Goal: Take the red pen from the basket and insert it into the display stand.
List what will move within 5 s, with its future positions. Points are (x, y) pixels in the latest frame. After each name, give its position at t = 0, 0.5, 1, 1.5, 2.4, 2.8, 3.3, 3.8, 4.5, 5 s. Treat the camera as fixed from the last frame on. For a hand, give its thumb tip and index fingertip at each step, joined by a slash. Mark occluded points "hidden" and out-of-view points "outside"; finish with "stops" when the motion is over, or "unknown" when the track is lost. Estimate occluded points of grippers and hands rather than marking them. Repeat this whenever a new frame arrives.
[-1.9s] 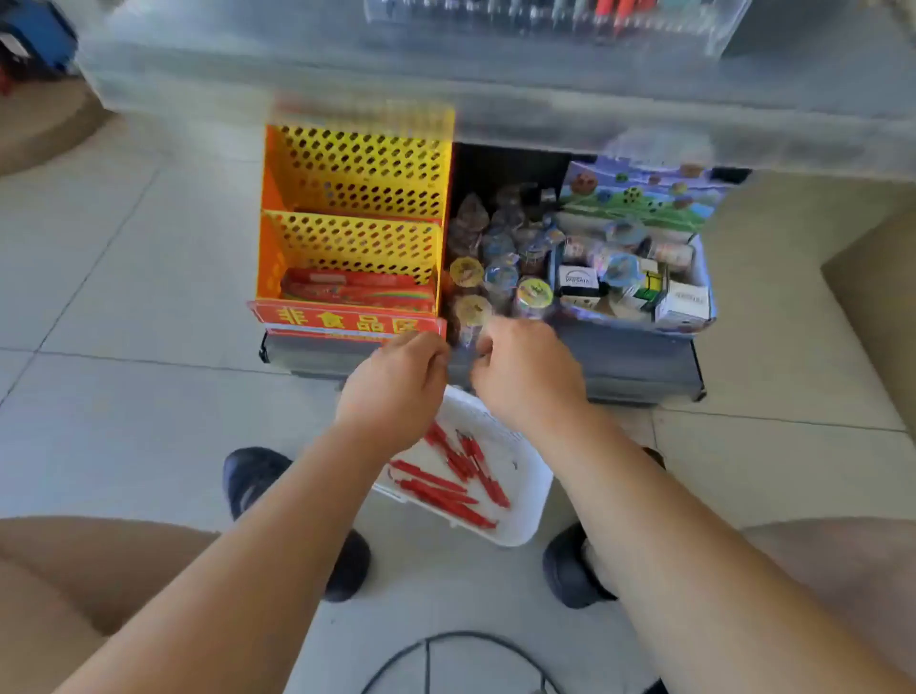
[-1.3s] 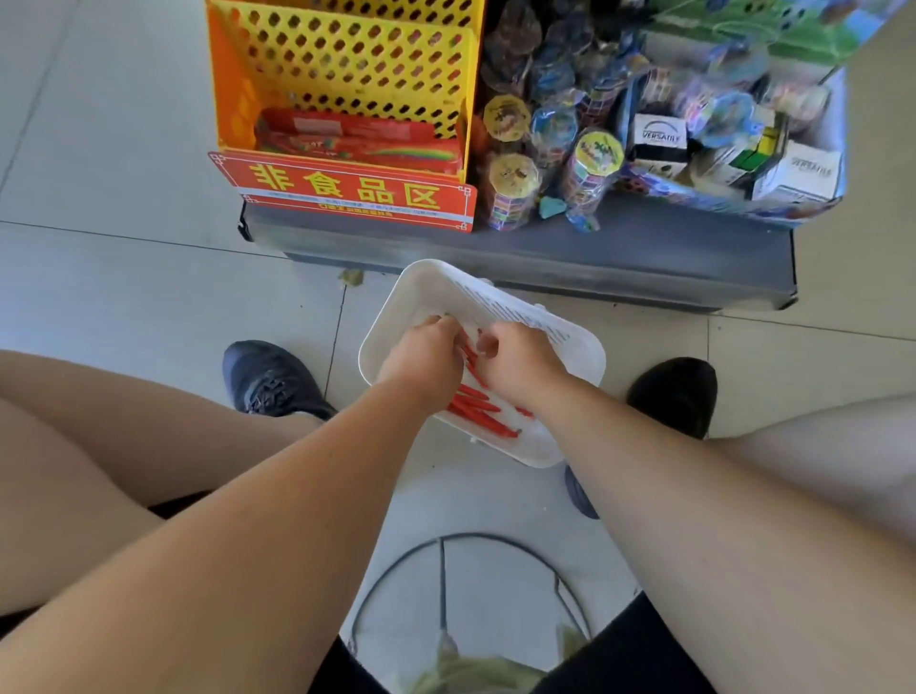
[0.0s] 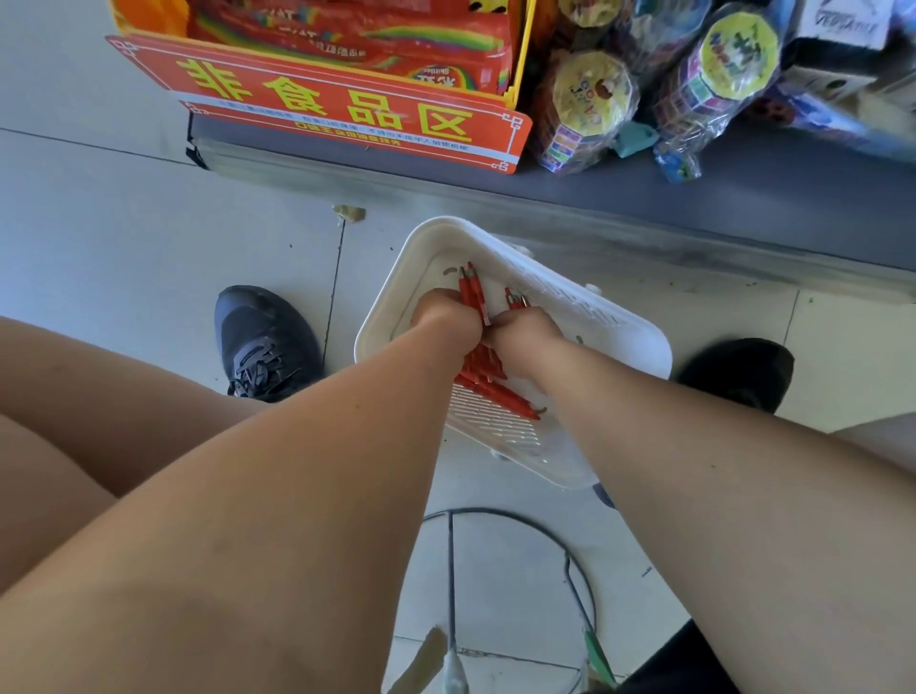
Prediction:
red pen with clear barrel: hidden hidden hidden hidden (477, 320) (506, 338) (745, 104) hidden hidden hidden
red pen with clear barrel: hidden hidden hidden hidden (468, 330) (470, 337) (565, 129) hidden hidden hidden
red pen with grey collar: hidden hidden hidden hidden (458, 336) (444, 337) (487, 95) hidden hidden hidden
left hand: (476, 304)/(472, 300) (471, 313)/(481, 304) (457, 321)/(450, 319) (467, 304)/(464, 323) (491, 311)/(491, 324) (509, 320)/(509, 338) (598, 207)/(726, 138) unknown
right hand: (479, 333)/(479, 338) (479, 341)/(474, 344) (492, 347)/(490, 323) (474, 349)/(459, 346) (486, 340)/(479, 317) (480, 364)/(469, 340) (729, 195)/(662, 178) unknown

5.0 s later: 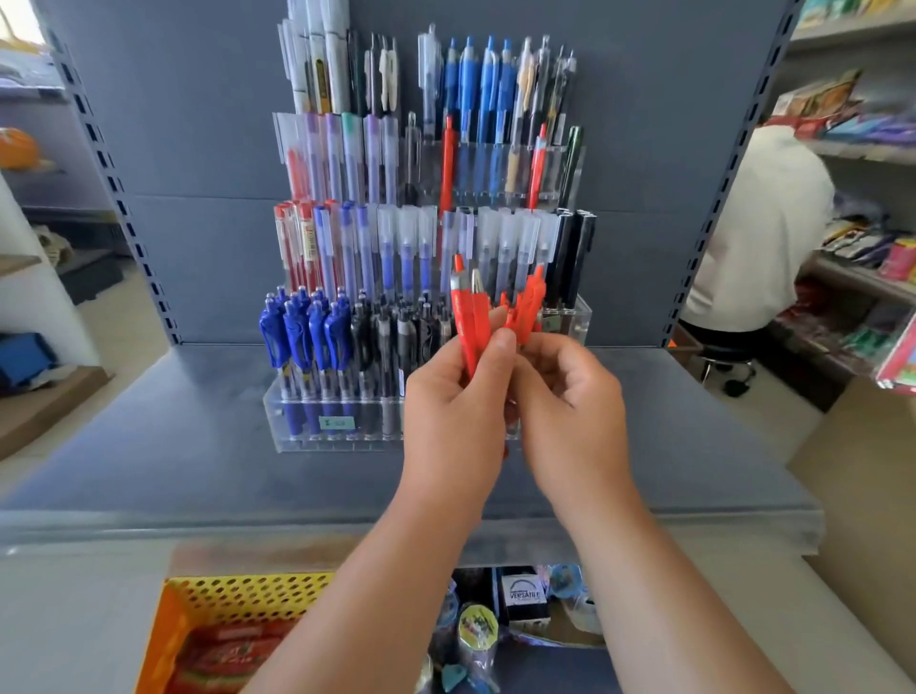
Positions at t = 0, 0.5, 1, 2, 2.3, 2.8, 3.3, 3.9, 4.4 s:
red pen with clear barrel: (521, 338) (605, 342) (618, 351) (608, 318) (600, 324) (597, 333) (619, 317) stops
red pen with clear barrel: (482, 336) (507, 375) (517, 375) (508, 378) (524, 385) (532, 397) (529, 413) (545, 375) (623, 294)
red pen with grey collar: (465, 326) (491, 338) (492, 357) (460, 339) (475, 341) (484, 351) (479, 350) (496, 295) (571, 319)
left hand: (507, 330)/(525, 312) (520, 338)/(537, 324) (528, 353)/(549, 351) (525, 359)/(521, 352) (537, 366)/(535, 358) (540, 375)/(540, 373) (518, 365)/(516, 375) (520, 301)/(537, 337) (559, 340)/(596, 370)
right hand: (510, 352)/(502, 345) (563, 343)/(557, 338) (562, 353)/(546, 340) (575, 317)/(565, 314) (566, 327)/(558, 322) (564, 335)/(556, 332) (553, 359)/(565, 339) (535, 370)/(532, 327) (616, 306)/(593, 301)

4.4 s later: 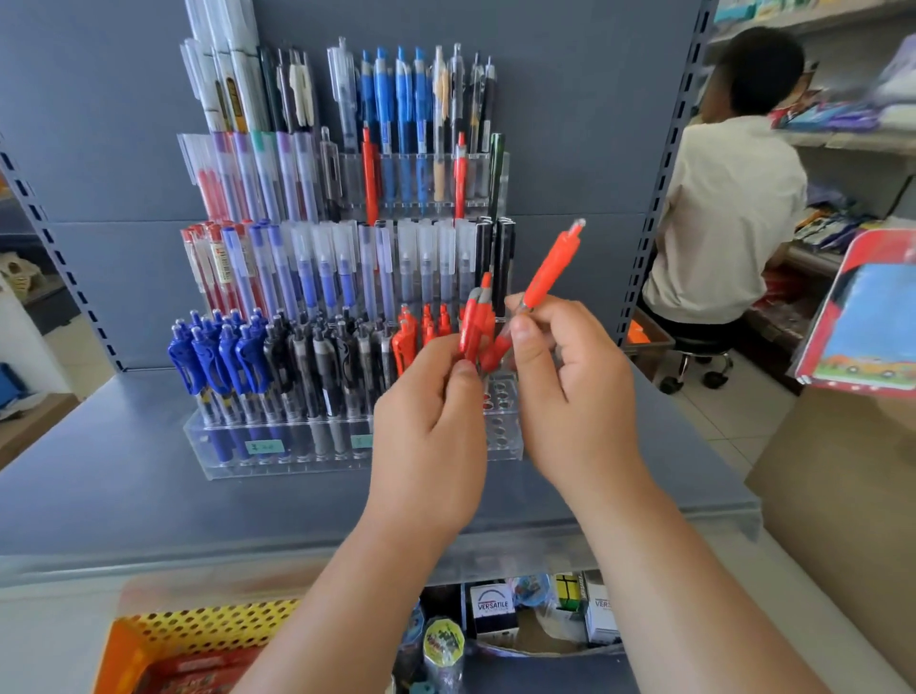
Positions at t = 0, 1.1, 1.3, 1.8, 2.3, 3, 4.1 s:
red pen with clear barrel: (527, 303) (498, 322) (495, 332) (488, 361) (482, 369) hidden hidden
red pen with grey collar: (474, 332) (456, 338) (456, 338) (454, 337) (466, 338) (469, 335) (464, 361)
left hand: (465, 353)/(498, 383) (466, 351)/(482, 342) (461, 353)/(472, 332) (457, 352)/(465, 329) (464, 352)/(468, 328) (431, 355)/(435, 334) (421, 372)/(436, 352)
right hand: (523, 315)/(503, 311) (501, 327)/(490, 337) (494, 333)/(486, 332) (486, 369)/(482, 364) (486, 331)/(489, 320) (479, 309)/(475, 293) (468, 341)/(471, 323)

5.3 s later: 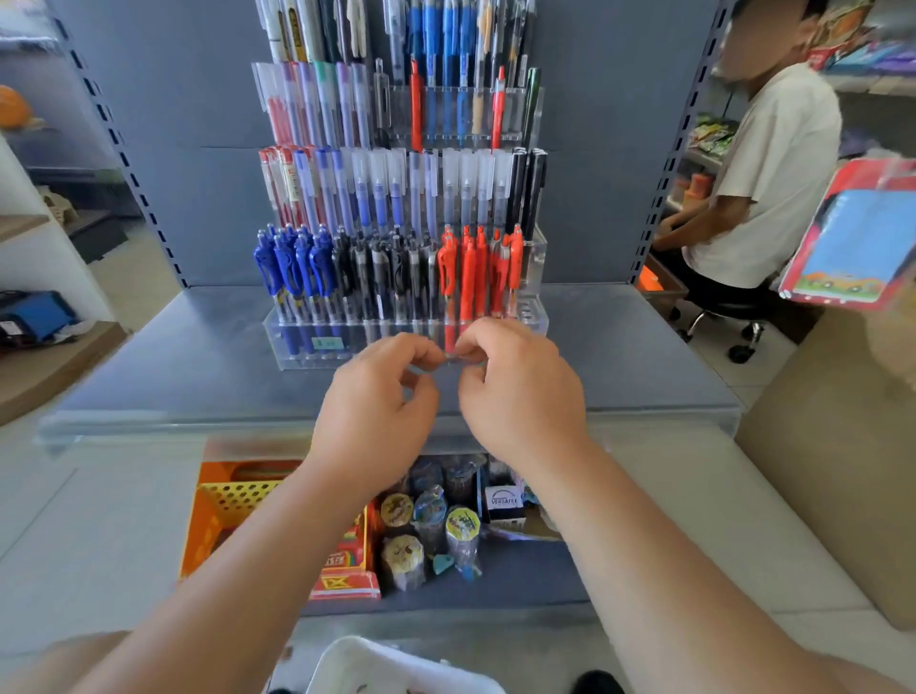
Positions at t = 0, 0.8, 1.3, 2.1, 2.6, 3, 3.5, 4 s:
left hand: (423, 375)/(444, 353) outside outside outside outside outside outside outside
right hand: (474, 361)/(451, 344) outside outside outside outside outside outside outside

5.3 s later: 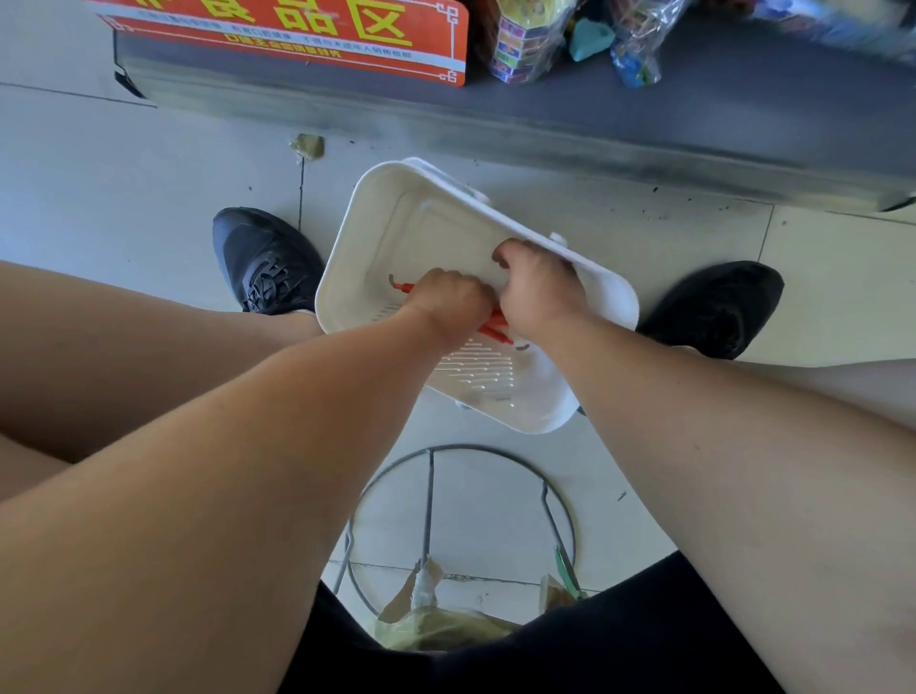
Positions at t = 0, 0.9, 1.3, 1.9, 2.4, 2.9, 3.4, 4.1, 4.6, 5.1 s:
white plastic basket: (472, 296) (477, 282) (482, 279) (496, 276) (496, 276) (496, 276) (496, 276) hidden hidden hidden
bunch of red pens: (465, 312) (472, 323) (483, 325) (478, 273) (443, 259) hidden hidden hidden hidden hidden
left hand: (471, 303)/(475, 298) (462, 309)/(466, 313) (476, 327)/(464, 324) (472, 284)/(463, 278) (492, 232)/(508, 251) unknown
right hand: (511, 280)/(498, 254) (524, 281)/(496, 256) (527, 302)/(493, 229) (512, 216)/(511, 218) (472, 195)/(454, 199) unknown

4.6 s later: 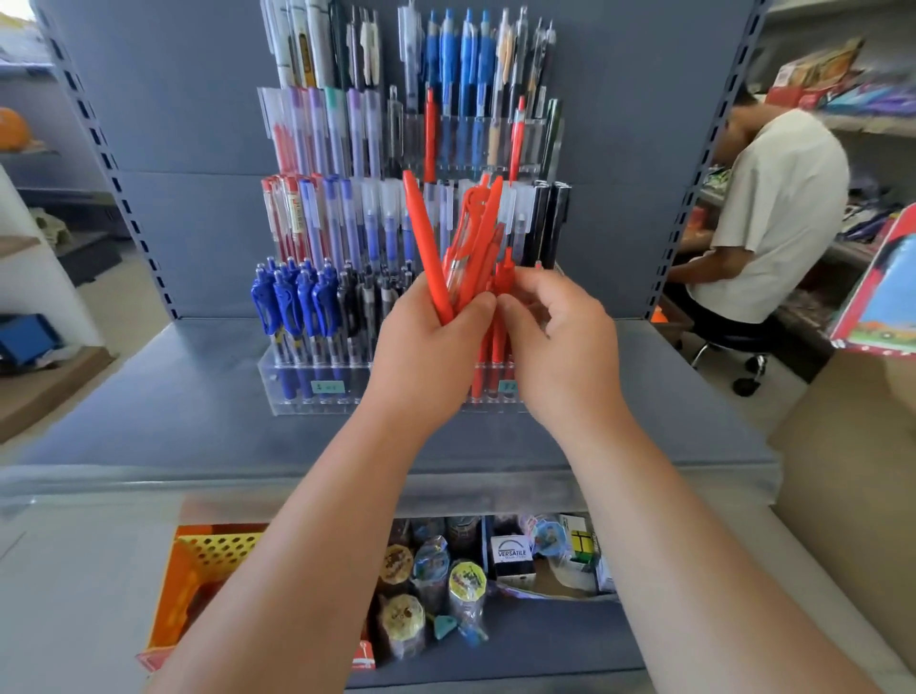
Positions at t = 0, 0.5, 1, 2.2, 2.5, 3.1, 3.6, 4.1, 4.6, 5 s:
red pen with grey collar: hidden hidden hidden (549, 298) (557, 288) (549, 282) (538, 284) (540, 301) hidden hidden
solid red pen: (478, 255) (450, 267) (449, 272) (494, 290) (499, 287) (496, 280) (487, 289) (511, 294) (522, 305) (537, 323)
bunch of red pens: (449, 289) (428, 292) (433, 301) (470, 317) (473, 312) (466, 309) (456, 318) (476, 321) (473, 308) (459, 316)
left hand: (484, 292)/(490, 309) (460, 288)/(456, 327) (466, 295)/(476, 305) (505, 314)/(529, 330) (509, 310)/(522, 329) (502, 305)/(524, 310) (488, 335)/(514, 319) (516, 339)/(541, 326) (514, 326)/(519, 329) (498, 323)/(541, 322)
right hand: (505, 292)/(493, 269) (498, 300)/(494, 290) (499, 325)/(503, 319) (515, 334)/(506, 342) (526, 328)/(526, 316) (527, 310)/(530, 304) (520, 314)/(526, 307) (520, 354)/(525, 348) (533, 325)/(531, 282) (546, 327)/(538, 296)

